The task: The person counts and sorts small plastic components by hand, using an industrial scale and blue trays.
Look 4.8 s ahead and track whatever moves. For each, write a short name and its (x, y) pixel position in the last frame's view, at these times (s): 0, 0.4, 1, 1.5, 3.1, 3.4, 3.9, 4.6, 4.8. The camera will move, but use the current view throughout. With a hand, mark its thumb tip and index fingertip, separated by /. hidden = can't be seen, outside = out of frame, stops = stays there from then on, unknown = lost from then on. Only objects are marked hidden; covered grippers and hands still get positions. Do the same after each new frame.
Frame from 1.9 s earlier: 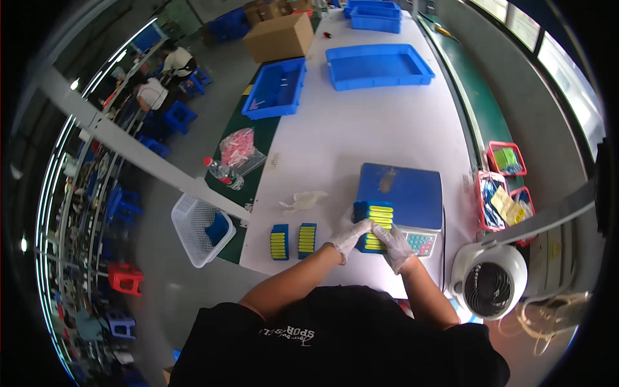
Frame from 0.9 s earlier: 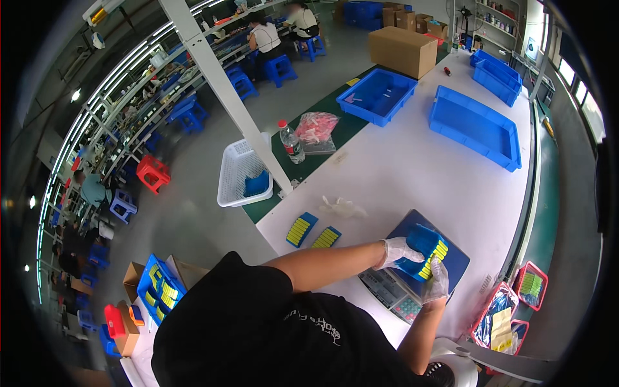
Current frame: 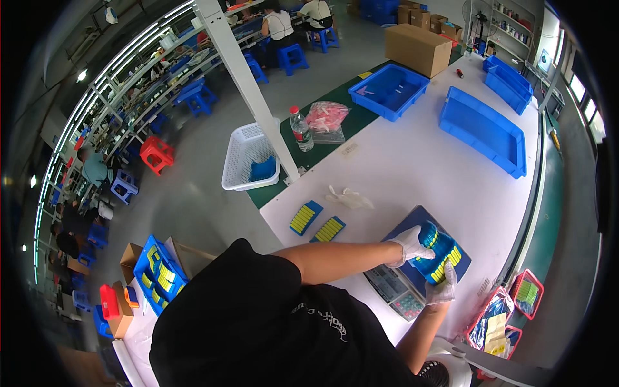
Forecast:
stack of blue cards with yellow strips: (329, 230) (329, 230) (329, 230) (329, 230) (329, 230) (329, 230) (329, 233) (361, 247) (366, 255)
left hand: (428, 256)/(420, 233) (425, 250)/(424, 238) (420, 243)/(420, 233) (421, 243)/(418, 243) (302, 212)/(297, 206) (316, 225)/(316, 216) (330, 234)/(326, 227) (350, 247)/(361, 234) (361, 252)/(376, 241)
right hand: (450, 262)/(446, 253) (451, 270)/(448, 263) (440, 255)/(440, 254) (439, 255)/(443, 259) (353, 302)/(353, 298) (322, 250)/(335, 243) (327, 238)/(329, 232) (369, 241)/(361, 237) (372, 250)/(370, 242)

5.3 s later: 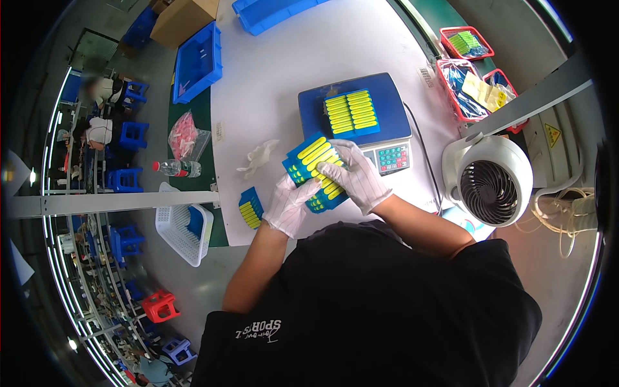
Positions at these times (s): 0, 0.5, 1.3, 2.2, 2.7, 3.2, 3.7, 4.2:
stack of blue cards with yellow strips: (317, 173) (327, 159) (334, 156) (392, 147) (386, 154) (374, 115) (376, 124) (398, 126)
left hand: (317, 182)/(317, 161) (311, 169)/(307, 150) (311, 163)/(306, 147) (327, 116)/(308, 103) (326, 116)/(306, 102) (348, 120)/(346, 122) (350, 127)/(350, 125) (319, 122)/(311, 111)
right hand: (321, 165)/(323, 148) (342, 149)/(331, 145) (350, 149)/(341, 143) (399, 142)/(394, 135) (391, 148)/(385, 143) (381, 109)/(376, 105) (386, 117)/(379, 113) (404, 117)/(396, 113)

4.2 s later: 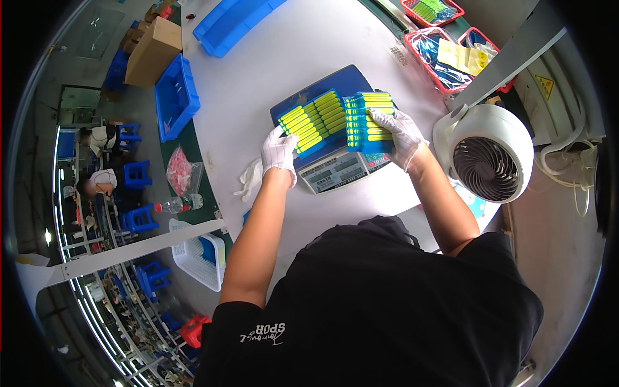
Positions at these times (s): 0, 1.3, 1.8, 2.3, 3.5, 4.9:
stack of blue cards with yellow strips: (369, 123) (370, 131) (376, 124) (285, 212) (278, 201) (265, 214)
stack of blue cards with yellow strips: (248, 222) (248, 222) (248, 222) (248, 222) (261, 215) (253, 226)
left hand: (294, 135)/(285, 124) (300, 125)/(297, 123) (249, 191)/(252, 188) (274, 218)/(280, 208) (272, 216)/(265, 217) (306, 136)/(278, 120)
right hand: (374, 112)/(367, 108) (373, 121)/(367, 118) (382, 109)/(373, 105) (278, 212)/(282, 206) (286, 198)/(293, 188) (355, 112)/(366, 97)

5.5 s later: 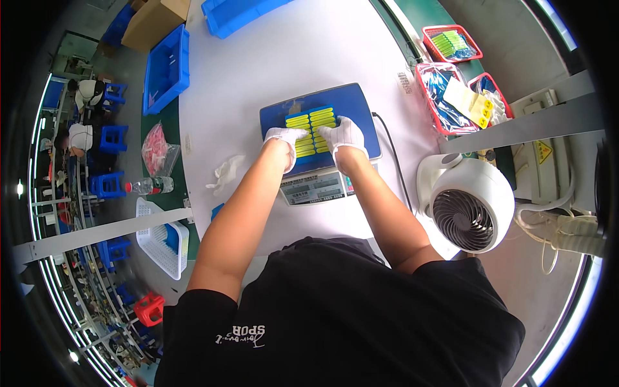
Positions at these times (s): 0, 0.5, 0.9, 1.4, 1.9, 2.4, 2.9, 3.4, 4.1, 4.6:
stack of blue cards with yellow strips: (324, 130) (325, 131) (325, 129) (327, 126) (332, 128) (214, 228) (144, 248) (158, 222) (164, 223) (165, 220)
stack of blue cards with yellow strips: (301, 136) (300, 138) (301, 138) (306, 134) (290, 148) (199, 262) (150, 264) (163, 233) (163, 233) (158, 234)
left hand: (304, 130)/(302, 129) (307, 132)/(302, 128) (310, 130)/(307, 130) (314, 128)/(313, 130) (293, 141)/(293, 134) (195, 257)/(197, 247) (149, 261)/(151, 257) (162, 227)/(164, 226) (164, 229)/(167, 231) (159, 244)/(155, 248)
right hand: (320, 129)/(333, 125) (322, 129)/(328, 126) (323, 126)/(335, 119) (324, 122)/(330, 119) (337, 112)/(332, 111) (216, 211)/(215, 209) (141, 244)/(146, 239) (157, 221)/(159, 216) (164, 222)/(165, 215) (164, 219)/(166, 212)

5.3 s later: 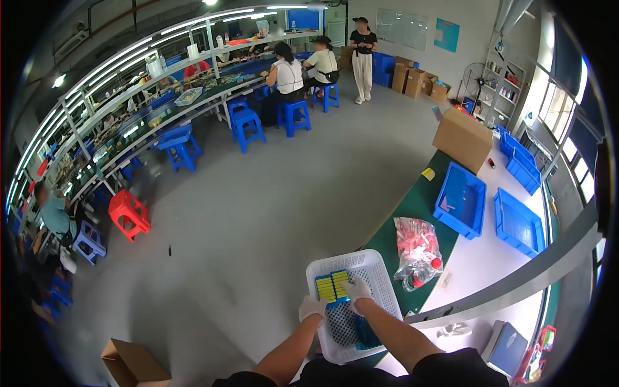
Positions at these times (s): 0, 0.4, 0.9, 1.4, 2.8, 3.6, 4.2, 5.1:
stack of blue cards with yellow strips: (367, 332) (367, 332) (367, 332) (367, 332) (378, 329) (380, 326) stops
left hand: (325, 300)/(316, 301) (326, 303)/(315, 292) (364, 325)/(362, 322) (371, 333)/(369, 319) (365, 337)/(375, 312) (377, 341)/(375, 308) (375, 332)/(379, 308) (384, 323)/(385, 312)
right hand: (343, 284)/(352, 279) (378, 325)/(377, 322) (397, 352)/(393, 352) (402, 365)/(396, 358) (375, 343)/(379, 341) (386, 319)/(383, 330) (382, 319)/(378, 327) (411, 347)/(401, 353)

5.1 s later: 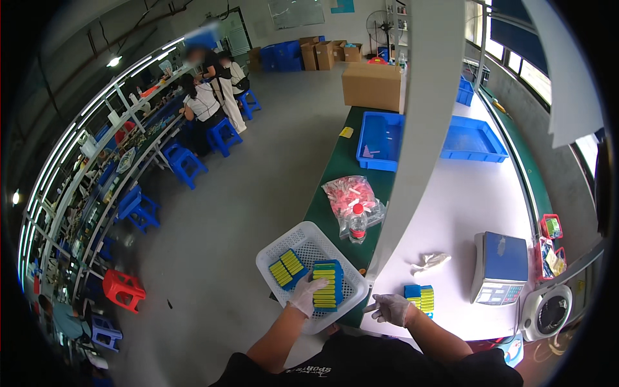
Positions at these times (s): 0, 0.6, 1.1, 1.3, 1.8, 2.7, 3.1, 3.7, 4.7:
stack of blue cards with yellow strips: (427, 300) (427, 300) (427, 300) (427, 300) (427, 300) (427, 300) (427, 300) (427, 299) (478, 294)
stack of blue cards with yellow strips: (412, 296) (412, 296) (412, 296) (412, 296) (412, 296) (412, 296) (412, 296) (403, 302) (428, 305)
stack of blue cards with yellow strips: (327, 285) (428, 319) (476, 277) (498, 265) (503, 247) (504, 253) stops
left hand: (325, 281)/(327, 271) (422, 318)/(425, 304) (477, 272)/(475, 265) (504, 261)/(500, 253) (503, 258)/(495, 232) (417, 334)/(401, 330) (397, 302)/(375, 299) (401, 303)/(389, 305) (432, 307)/(419, 302)
right hand: (376, 294)/(370, 304) (438, 315)/(434, 333) (479, 319)/(467, 332) (488, 315)/(478, 329) (512, 312)/(502, 327) (471, 312)/(470, 323) (442, 320)/(436, 319) (418, 299)/(414, 293) (477, 291)/(472, 286)

